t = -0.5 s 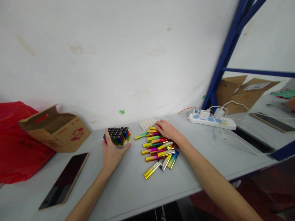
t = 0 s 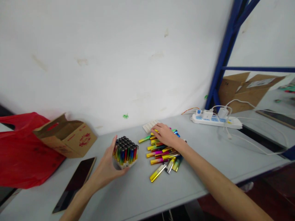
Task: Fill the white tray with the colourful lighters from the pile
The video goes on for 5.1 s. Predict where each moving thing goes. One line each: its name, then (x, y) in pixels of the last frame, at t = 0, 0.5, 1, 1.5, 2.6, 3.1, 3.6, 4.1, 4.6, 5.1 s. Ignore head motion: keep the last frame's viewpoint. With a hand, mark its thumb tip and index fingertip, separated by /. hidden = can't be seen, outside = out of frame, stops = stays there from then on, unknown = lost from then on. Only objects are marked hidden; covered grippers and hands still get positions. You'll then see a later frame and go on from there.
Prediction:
white lighter tray: (125, 163) (130, 152) (131, 149) (137, 146) (135, 148) (135, 148) (134, 149) (132, 149) (131, 149) (130, 149)
bunch of colourful lighters: (126, 151) (137, 147) (139, 147) (143, 146) (147, 149) (144, 149) (146, 150) (142, 149) (141, 147) (140, 148)
left hand: (127, 164)/(115, 136) (133, 158)/(127, 129) (140, 160)/(130, 131) (144, 158)/(136, 132) (144, 159)/(136, 133) (144, 160)/(136, 133) (143, 160)/(136, 134) (141, 159)/(136, 135) (141, 160)/(136, 135) (139, 160)/(136, 136)
right hand: (151, 131)/(151, 132) (139, 146)/(138, 135) (136, 140)/(134, 131) (139, 140)/(139, 138) (153, 130)/(154, 133) (140, 145)/(139, 143) (148, 138)/(147, 138) (143, 145)/(143, 145) (137, 153)/(134, 147) (136, 153)/(134, 146)

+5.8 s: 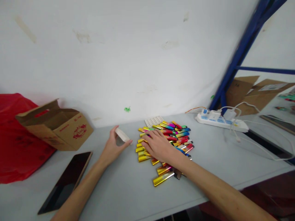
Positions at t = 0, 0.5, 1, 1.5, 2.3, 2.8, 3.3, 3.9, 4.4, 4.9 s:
white lighter tray: (123, 135) (128, 128) (130, 126) (133, 125) (129, 127) stops
white lighter tray: (154, 122) (154, 122) (154, 122) (154, 122) (155, 120) (136, 128) (139, 139) (143, 151) (145, 153) (145, 153)
magenta and gold lighter: hidden hidden hidden hidden hidden (168, 124) (167, 122) (160, 119) (157, 128) (156, 131)
left hand: (131, 139)/(120, 126) (127, 135)/(126, 129) (130, 132)/(129, 127) (134, 125)/(137, 120) (151, 123)/(148, 124) (125, 137)/(121, 137) unknown
right hand: (142, 143)/(142, 141) (160, 127)/(158, 125) (161, 124)/(161, 123) (160, 127)/(158, 128) (162, 125)/(163, 124) (171, 125)/(167, 122) (163, 121)/(160, 117) (156, 118)/(157, 123) (150, 126)/(158, 136) (148, 129)/(155, 138)

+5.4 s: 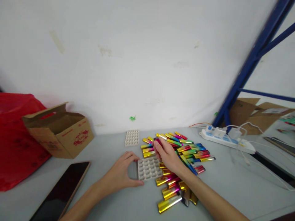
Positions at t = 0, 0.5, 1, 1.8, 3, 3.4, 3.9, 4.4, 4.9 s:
white lighter tray: (150, 168) (148, 170) (148, 169) (149, 168) (135, 163) (137, 169) (149, 163) (149, 165) (147, 166)
magenta and gold lighter: (152, 150) (142, 154) (141, 159) (142, 154) (126, 147) (128, 152) (137, 155) stops
red and gold lighter: hidden hidden hidden (183, 137) (184, 140) (176, 137) (167, 148) (161, 151) (147, 153)
left hand: (140, 184)/(140, 164) (142, 185)/(140, 164) (142, 181)/(138, 165) (144, 181)/(139, 165) (125, 168)/(125, 158) (127, 178)/(124, 164) (142, 177)/(138, 162) (143, 179)/(138, 164) (144, 180)/(139, 164)

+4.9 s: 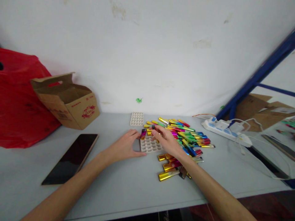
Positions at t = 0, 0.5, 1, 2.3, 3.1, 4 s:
red and gold lighter: (153, 132) (147, 136) (143, 136) stops
red and gold lighter: hidden hidden hidden (169, 125) (162, 134) (150, 138)
right hand: (151, 129)/(151, 133) (145, 134)/(148, 137) (151, 132)/(154, 129) (168, 124)/(165, 124) (154, 130)/(161, 140) (147, 137)/(152, 143)

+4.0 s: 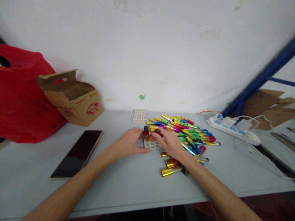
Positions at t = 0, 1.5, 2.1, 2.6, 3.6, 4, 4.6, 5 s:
red and gold lighter: (153, 135) (146, 135) (146, 135) (146, 135) (146, 135) (146, 135) hidden hidden
silver and gold lighter: hidden (181, 162) (175, 126) (161, 127) (151, 137) (149, 138) stops
silver and gold lighter: (171, 171) (171, 171) (171, 171) (171, 171) (171, 171) (171, 171) (171, 171) (162, 170)
right hand: (150, 133)/(155, 140) (187, 165)/(178, 161) (176, 123)/(172, 121) (157, 119)/(159, 128) (148, 134)/(151, 138) (147, 138)/(152, 142) (163, 157)/(165, 157) (175, 168)/(173, 164)

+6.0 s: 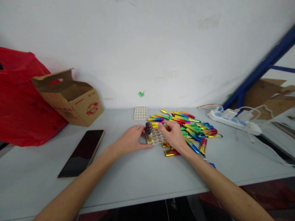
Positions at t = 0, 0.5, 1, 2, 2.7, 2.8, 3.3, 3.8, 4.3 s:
silver and gold lighter: (164, 126) (162, 127) (154, 137) (146, 135) stops
green and gold lighter: (166, 112) (166, 112) (166, 112) (166, 112) (163, 106) (162, 105) (157, 118) (164, 122) (156, 127)
left hand: (154, 147)/(145, 137) (153, 147)/(145, 137) (153, 147)/(144, 137) (153, 145)/(145, 136) (147, 147)/(143, 136) (150, 149)/(145, 135) (149, 146)/(145, 133) (150, 146)/(146, 133) (151, 148)/(147, 133)
right hand: (157, 124)/(167, 132) (157, 124)/(162, 131) (149, 139)/(154, 140) (158, 123)/(160, 126) (163, 109)/(163, 108) (163, 106)/(163, 106) (154, 114)/(156, 122) (156, 118)/(162, 128) (151, 124)/(155, 129)

